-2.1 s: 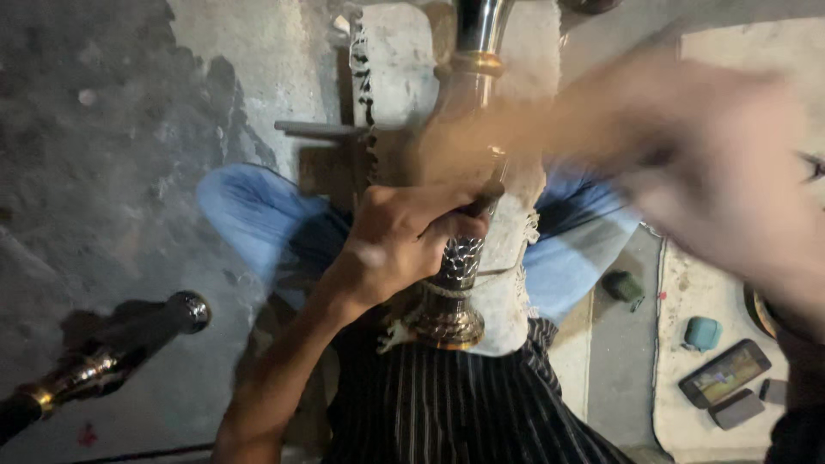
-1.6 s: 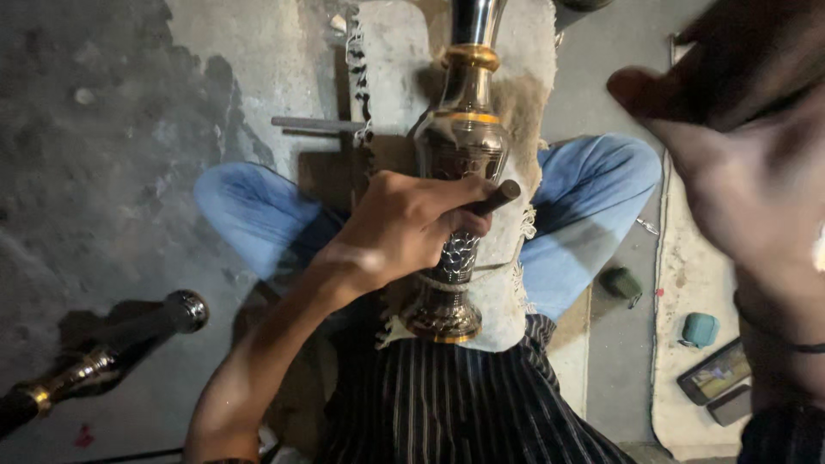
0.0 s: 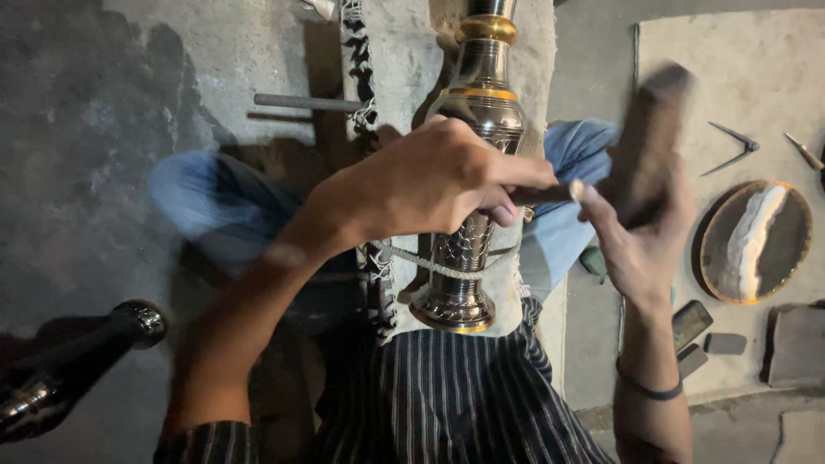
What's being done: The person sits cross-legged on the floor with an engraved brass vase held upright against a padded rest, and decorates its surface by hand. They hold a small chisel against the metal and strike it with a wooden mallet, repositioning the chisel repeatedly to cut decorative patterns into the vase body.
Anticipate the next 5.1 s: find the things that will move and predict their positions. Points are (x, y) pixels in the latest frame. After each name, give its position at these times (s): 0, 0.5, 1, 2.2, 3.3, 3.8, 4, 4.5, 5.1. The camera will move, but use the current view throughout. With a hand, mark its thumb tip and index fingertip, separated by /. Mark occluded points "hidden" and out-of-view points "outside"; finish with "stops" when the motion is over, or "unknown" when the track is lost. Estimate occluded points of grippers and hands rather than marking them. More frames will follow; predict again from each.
small metal chisel: (535, 196) (544, 217) (541, 205) (460, 168) (542, 201) (514, 184) (455, 169) (462, 175) (422, 185)
wooden stick mallet: (644, 148) (689, 222) (786, 207) (673, 18) (712, 191) (646, 218) (631, 186) outside (356, 126)
left hand: (508, 200)/(555, 181) (510, 219)/(565, 203) (512, 211)/(556, 191) (472, 183)/(473, 171) (504, 191)/(547, 185) (513, 199)/(543, 186) (473, 195)/(476, 190) (463, 180)/(474, 180) (452, 193)/(447, 191)
right hand: (589, 192)/(623, 164) (676, 203)/(692, 183) (738, 202)/(757, 174) (675, 98)/(686, 26) (652, 201)/(694, 161) (595, 227)/(639, 200) (581, 186)/(589, 185) (615, 103)/outside (521, 69)/(401, 23)

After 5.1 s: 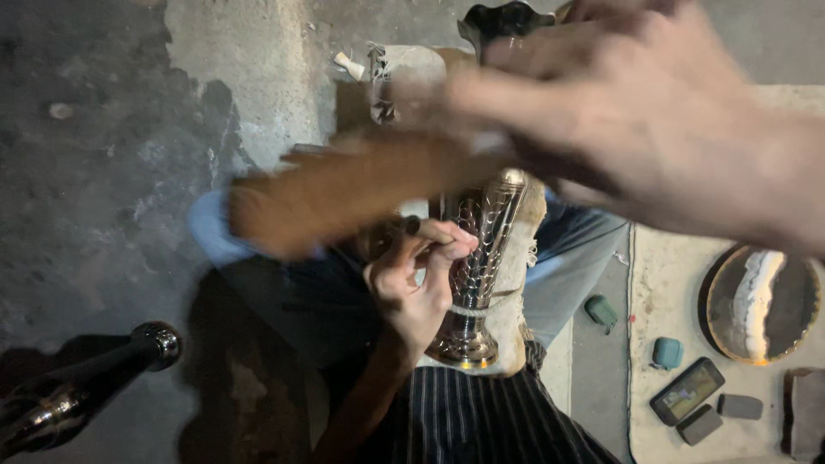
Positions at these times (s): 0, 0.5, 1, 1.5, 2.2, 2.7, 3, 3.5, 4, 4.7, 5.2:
small metal chisel: (432, 232) (467, 227) (508, 225) (466, 234) (478, 231) (513, 227) (520, 227) (386, 160) (439, 229) (477, 249) (459, 243)
wooden stick mallet: (380, 183) (555, 122) (764, 165) (462, 151) (583, 167) (799, 172) (642, 200) (544, 68) (558, 140) (577, 236) (559, 214)
engraved brass vase: (485, 206) (485, 206) (485, 206) (485, 206) (485, 206) (485, 206) (485, 206) (498, 193) (484, 189) (462, 182) (462, 182)
left hand: (458, 240)/(454, 238) (473, 240)/(475, 229) (489, 233)/(503, 216) (478, 237)/(478, 225) (482, 240)/(487, 229) (503, 243)/(522, 218) (496, 241)/(520, 225) (425, 188)/(416, 167) (459, 258)/(454, 250) (477, 264)/(490, 256) (463, 266)/(480, 252)
right hand: (516, 145)/(421, 108) (575, 172)/(583, 76) (695, 166)/(754, 121) (576, 172)/(517, 117) (616, 190)/(599, 108) (720, 175)/(754, 123) (650, 203)/(682, 137) (548, 118)/(580, 58) unknown

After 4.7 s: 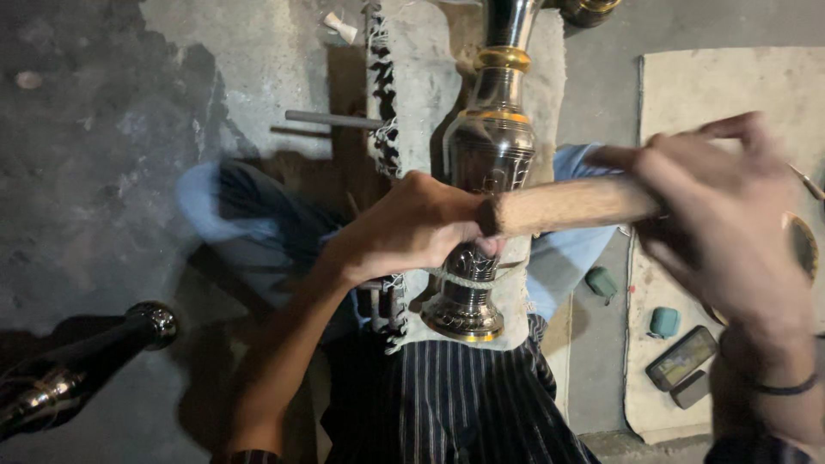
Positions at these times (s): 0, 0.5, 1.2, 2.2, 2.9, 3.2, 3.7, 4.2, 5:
small metal chisel: (485, 219) (467, 212) (451, 220) (423, 241) (412, 218) (415, 224) (429, 223) (430, 211) (514, 199)
wooden stick mallet: (593, 202) (575, 180) (507, 154) (374, 180) (704, 103) (661, 151) (410, 184) (401, 152) (691, 132)
left hand: (485, 234)/(498, 226) (471, 236)/(490, 222) (459, 223)/(461, 216) (453, 245)/(442, 244) (440, 229)/(423, 216) (448, 228)/(430, 224) (447, 228)/(428, 214) (457, 220)/(453, 225) (500, 218)/(522, 196)
right hand: (618, 207)/(630, 138) (615, 192)/(592, 101) (572, 141)/(535, 47) (499, 128)/(410, 120) (621, 123)/(682, 93) (604, 154)/(612, 162) (475, 88)/(418, 79) (536, 85)/(471, 62) (622, 175)/(655, 169)

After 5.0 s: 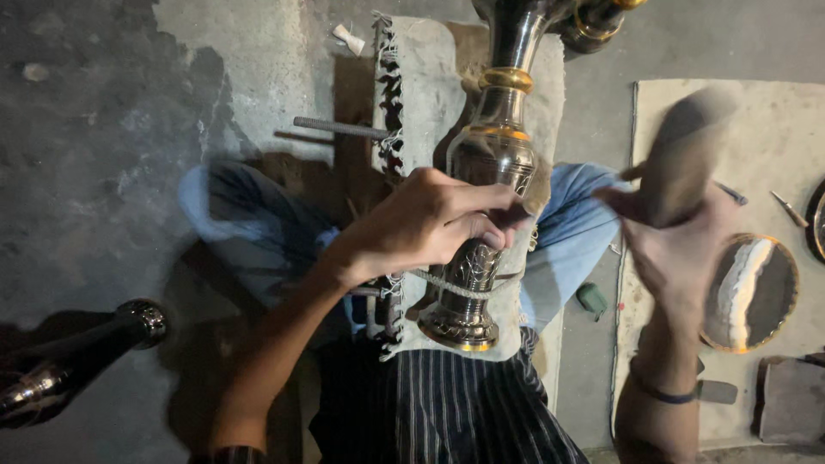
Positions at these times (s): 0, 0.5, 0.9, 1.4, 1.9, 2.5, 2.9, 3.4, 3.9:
small metal chisel: (512, 214) (493, 226) (486, 211) (462, 211) (427, 216) (419, 226) (428, 225) (474, 215) (486, 191)
wooden stick mallet: (681, 157) (601, 204) (593, 139) (472, 166) (378, 122) (406, 93) (440, 173) (537, 161) (728, 143)
left hand: (498, 232)/(520, 212) (488, 236)/(515, 216) (477, 227)/(485, 220) (466, 228)/(468, 229) (446, 228)/(448, 230) (446, 231)/(431, 226) (456, 229)/(447, 221) (477, 224)/(481, 220) (497, 214)/(499, 202)
right hand: (615, 194)/(646, 190) (628, 186)/(652, 146) (615, 168)/(629, 126) (584, 131)/(594, 80) (550, 101)/(491, 79) (563, 78)/(510, 29) (532, 96)/(431, 79) (619, 165)/(560, 91) (619, 200)/(662, 177)

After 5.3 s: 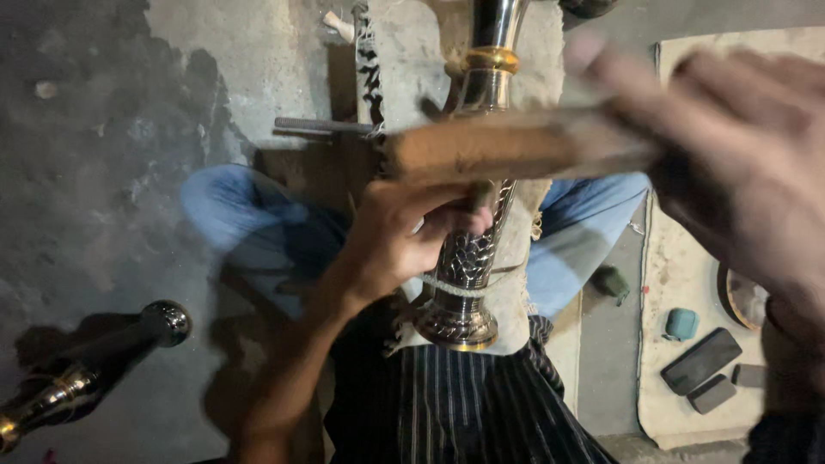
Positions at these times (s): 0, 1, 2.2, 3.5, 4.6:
small metal chisel: (477, 200) (422, 206) (446, 199) (551, 202) (529, 189)
wooden stick mallet: (535, 144) (355, 72) (540, 59) (649, 209) (716, 154)
left hand: (475, 217)/(483, 197) (455, 215)/(443, 210) (461, 208)/(456, 205) (525, 206)/(564, 193) (497, 188)/(533, 173)
right hand: (632, 170)/(596, 96) (564, 85)/(455, 5) (618, 133)/outside (595, 197)/(628, 183) (627, 191)/(675, 87)

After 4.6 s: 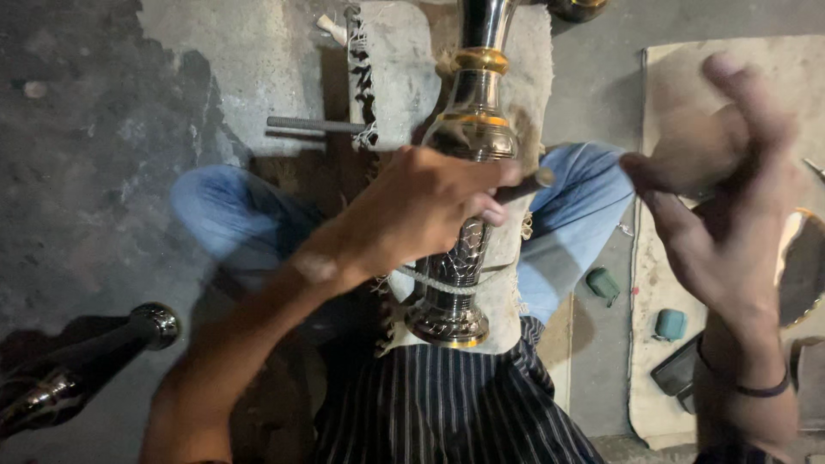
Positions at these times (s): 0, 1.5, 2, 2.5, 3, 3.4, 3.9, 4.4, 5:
small metal chisel: (518, 188) (448, 197) (493, 193) (550, 210) (562, 239) (546, 239) (559, 233) (549, 210) (506, 182)
wooden stick mallet: (696, 152) (503, 136) (591, 151) (616, 211) (657, 245) (590, 257) (675, 249) (719, 210) (606, 202)
left hand: (487, 187)/(522, 172) (466, 205)/(458, 184) (491, 196)/(506, 177) (511, 198)/(566, 197) (514, 231)/(567, 235) (519, 239)/(563, 243) (507, 219)/(564, 218) (482, 192)/(563, 185) (515, 212)/(530, 186)
right hand: (613, 189)/(656, 87) (600, 117)/(494, 61) (641, 179)/(640, 104) (598, 230)/(639, 189) (589, 252)/(624, 232) (562, 254)/(620, 235) (589, 247)/(648, 218) (618, 215)/(670, 188) (568, 208)/(600, 186)

